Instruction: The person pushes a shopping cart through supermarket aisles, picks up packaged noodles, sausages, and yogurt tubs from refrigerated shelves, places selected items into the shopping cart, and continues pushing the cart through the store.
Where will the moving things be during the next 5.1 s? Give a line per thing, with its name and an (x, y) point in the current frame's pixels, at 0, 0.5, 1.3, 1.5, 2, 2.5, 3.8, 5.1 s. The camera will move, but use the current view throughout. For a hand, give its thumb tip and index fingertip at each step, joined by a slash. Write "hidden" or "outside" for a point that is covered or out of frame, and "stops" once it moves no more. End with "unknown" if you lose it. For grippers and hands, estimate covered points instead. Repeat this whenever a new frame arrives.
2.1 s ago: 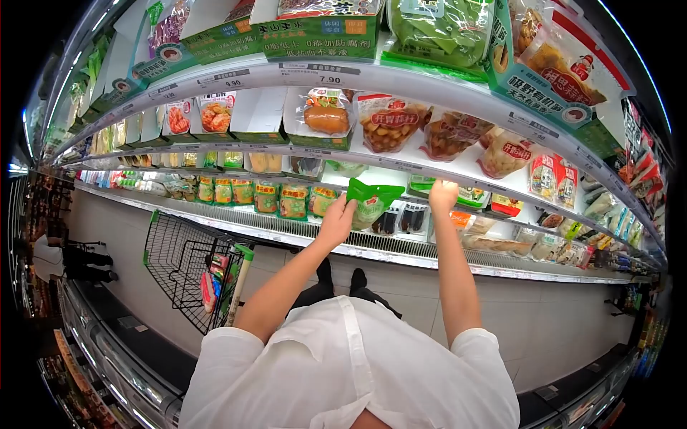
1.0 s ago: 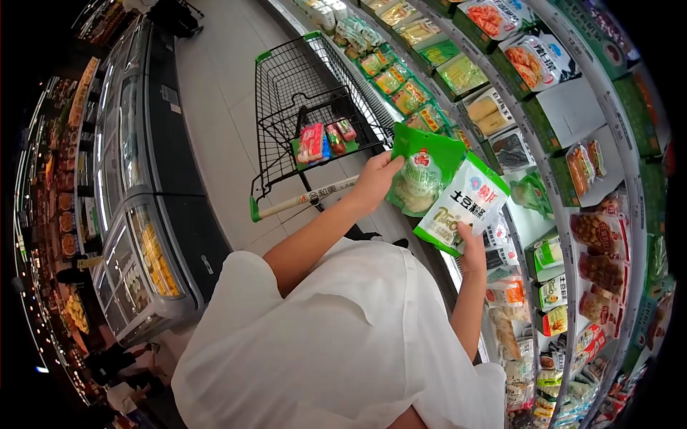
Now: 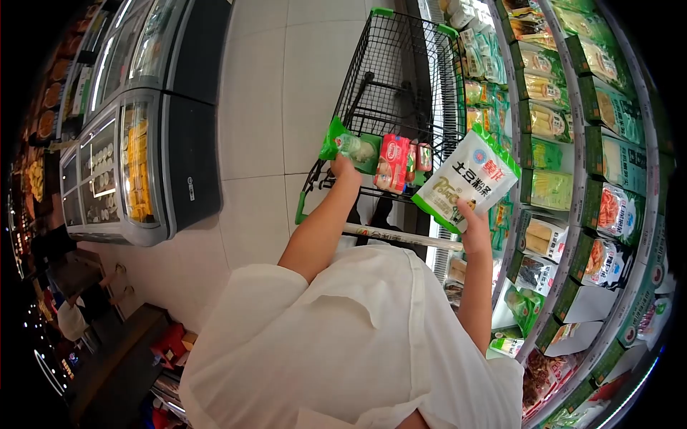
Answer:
black wire shopping cart with green corners: (393, 118) (393, 118) (393, 118) (393, 118) (393, 118) (395, 110) (366, 71) (354, 40)
white potato noodle packet with green edges: (468, 179) (447, 157) (344, 139) (347, 143) (348, 144) (350, 146) (331, 123) (315, 74)
red Yakult multipack: (392, 163) (392, 163) (390, 166) (394, 163) (394, 163) (394, 163) (381, 122) (362, 74)
left hand: (338, 149)/(340, 145) (342, 148)/(353, 151) (342, 146)/(339, 143) (348, 148)/(345, 148) (363, 149)/(374, 150) (349, 200)/(341, 202) (357, 171)/(340, 183) (333, 118)/(317, 130)
right hand: (459, 200)/(461, 189) (443, 179)/(445, 169) (390, 147)/(392, 135) (411, 164)/(413, 155) (443, 207)/(448, 197) (438, 226)/(447, 229) (448, 182)/(453, 172) (433, 133)/(440, 129)

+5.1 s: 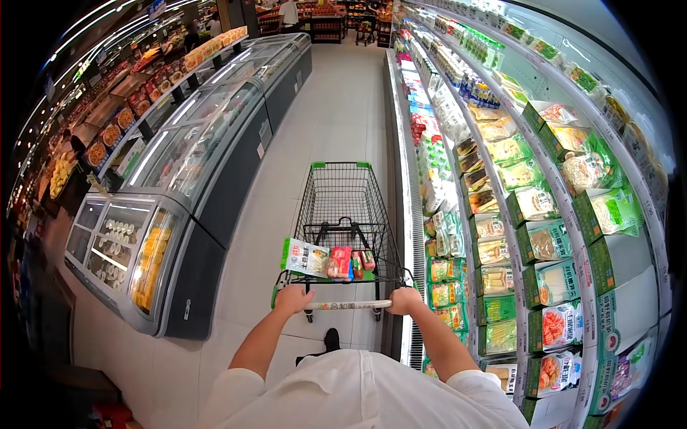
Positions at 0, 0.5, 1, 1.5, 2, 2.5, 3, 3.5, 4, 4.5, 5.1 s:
black wire shopping cart with green corners: (341, 231) (335, 204) (335, 175) (336, 141) (336, 122) (335, 103) (338, 90) (344, 77) (345, 68) (347, 60) (353, 52)
white potato noodle packet with green edges: (306, 257) (303, 230) (303, 193) (307, 157) (310, 135) (312, 112) (318, 96) (325, 82) (329, 73) (333, 63) (340, 55)
red Yakult multipack: (339, 262) (335, 235) (331, 200) (332, 162) (332, 138) (331, 115) (334, 99) (341, 85) (343, 75) (346, 65) (351, 57)
left hand: (313, 293)/(301, 299) (310, 260)/(299, 268) (304, 219)/(294, 226) (308, 178)/(299, 184) (310, 150)/(302, 156) (312, 124)/(305, 130) (318, 105)/(311, 110) (325, 90)/(320, 93) (330, 79)/(325, 83) (333, 68)/(329, 71) (342, 59)/(338, 61)
right hand: (388, 309)/(395, 305) (379, 281)/(389, 277) (368, 241)/(377, 240) (366, 192)/(374, 193) (361, 163)/(369, 164) (356, 134)/(364, 137) (355, 114)/(364, 117) (360, 96)/(367, 99) (362, 83)/(367, 85) (361, 72)/(367, 75) (366, 62)/(371, 65)

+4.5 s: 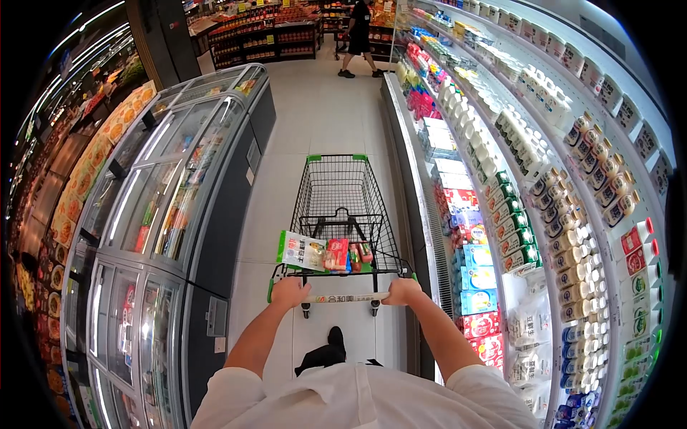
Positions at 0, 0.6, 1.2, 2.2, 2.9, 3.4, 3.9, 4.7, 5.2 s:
black wire shopping cart with green corners: (339, 221) (348, 155) (351, 118) (349, 78) (351, 65) (350, 60) (346, 53) (339, 44) (331, 39)
white potato noodle packet with green edges: (303, 251) (317, 178) (325, 135) (330, 88) (334, 72) (334, 67) (332, 60) (328, 50) (322, 43)
red Yakult multipack: (337, 254) (346, 182) (348, 138) (347, 90) (349, 75) (348, 69) (346, 61) (339, 50) (333, 44)
left hand: (307, 286)/(298, 291) (322, 207)/(313, 214) (327, 158)/(320, 164) (333, 100)/(326, 105) (336, 82)/(331, 86) (336, 76)/(331, 80) (335, 67)/(330, 70) (332, 54)/(328, 57) (331, 50)/(327, 46)
right hand: (384, 304)/(396, 296) (387, 220)/(397, 219) (385, 166)/(392, 166) (373, 106)/(380, 109) (372, 87)/(378, 90) (370, 79)/(375, 82) (365, 70)/(370, 73) (358, 57)/(363, 59) (351, 50)/(355, 52)

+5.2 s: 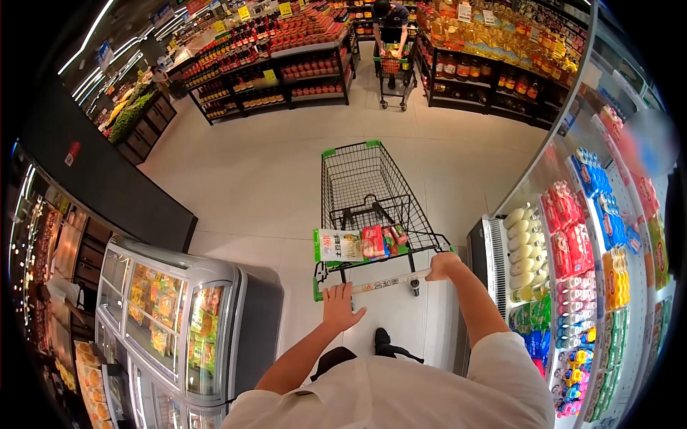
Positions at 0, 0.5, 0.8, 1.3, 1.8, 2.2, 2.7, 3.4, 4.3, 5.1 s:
black wire shopping cart with green corners: (366, 210) (343, 166) (342, 149) (356, 124) (381, 104) (387, 110) (382, 134) (381, 183) (399, 261) (426, 315)
white potato noodle packet with green edges: (338, 246) (317, 192) (312, 166) (326, 130) (349, 101) (354, 103) (355, 113) (380, 153) (431, 234) (463, 298)
red Yakult multipack: (372, 241) (345, 191) (335, 172) (342, 141) (364, 115) (364, 118) (354, 133) (359, 170) (398, 238) (428, 295)
left hand: (364, 308)/(351, 284) (330, 251)/(318, 222) (305, 216)/(301, 194) (305, 169)/(305, 150) (318, 132)/(324, 122) (321, 121)/(323, 120) (316, 121)/(319, 120) (350, 135)/(355, 135) (399, 192)/(419, 195) (437, 244)/(455, 257)
right hand: (429, 279)/(439, 272) (393, 231)/(405, 229) (362, 220)/(378, 220) (346, 184)/(357, 189) (355, 147)/(365, 155) (346, 150)/(353, 158) (311, 156)/(313, 166) (304, 170)/(301, 181) (352, 201)/(346, 210) (387, 249)/(379, 255)

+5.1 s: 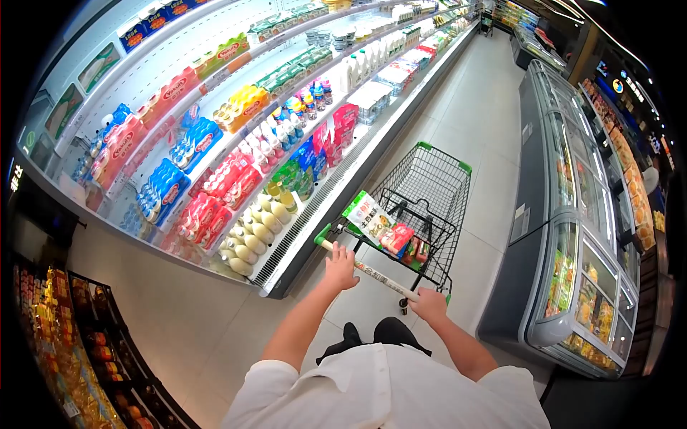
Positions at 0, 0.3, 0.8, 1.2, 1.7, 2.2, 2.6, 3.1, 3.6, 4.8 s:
black wire shopping cart with green corners: (413, 218) (412, 198) (418, 164) (417, 153) (414, 147) (411, 148) (413, 149) (411, 147) (411, 151) (409, 154)
white potato noodle packet with green edges: (368, 217) (372, 205) (373, 181) (372, 173) stops
red Yakult multipack: (396, 238) (399, 223) (401, 192) (401, 181) stops
left hand: (357, 280)/(350, 255) (360, 260)/(353, 235) (367, 225)/(363, 203) (372, 213)/(365, 192) (367, 206)/(362, 184) (361, 208)/(359, 188) stops
right hand: (409, 300)/(419, 299) (412, 280)/(422, 280) (422, 240)/(431, 238) (425, 224)/(434, 223) (419, 219)/(428, 217) (416, 222)/(425, 222) stops

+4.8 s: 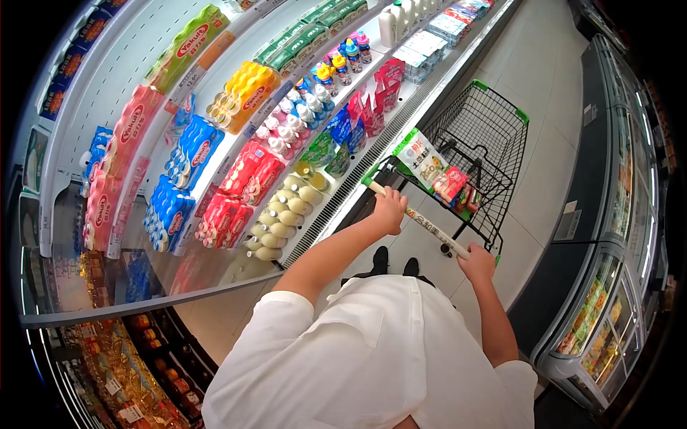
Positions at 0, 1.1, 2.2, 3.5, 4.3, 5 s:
black wire shopping cart with green corners: (466, 163) (458, 164) (450, 158) (438, 132) stops
red Yakult multipack: (450, 183) (450, 183) (450, 183) (394, 139) (243, 178) (250, 174)
left hand: (393, 229)/(397, 202) (394, 229)/(398, 200) (395, 226)/(399, 202) (384, 171)/(386, 144) (236, 196)/(234, 180) (242, 190)/(240, 192)
right hand: (460, 254)/(470, 254) (459, 255)/(468, 254) (447, 230)/(463, 213) (391, 143)/(398, 130) (245, 159)/(249, 168) (260, 158)/(263, 164)

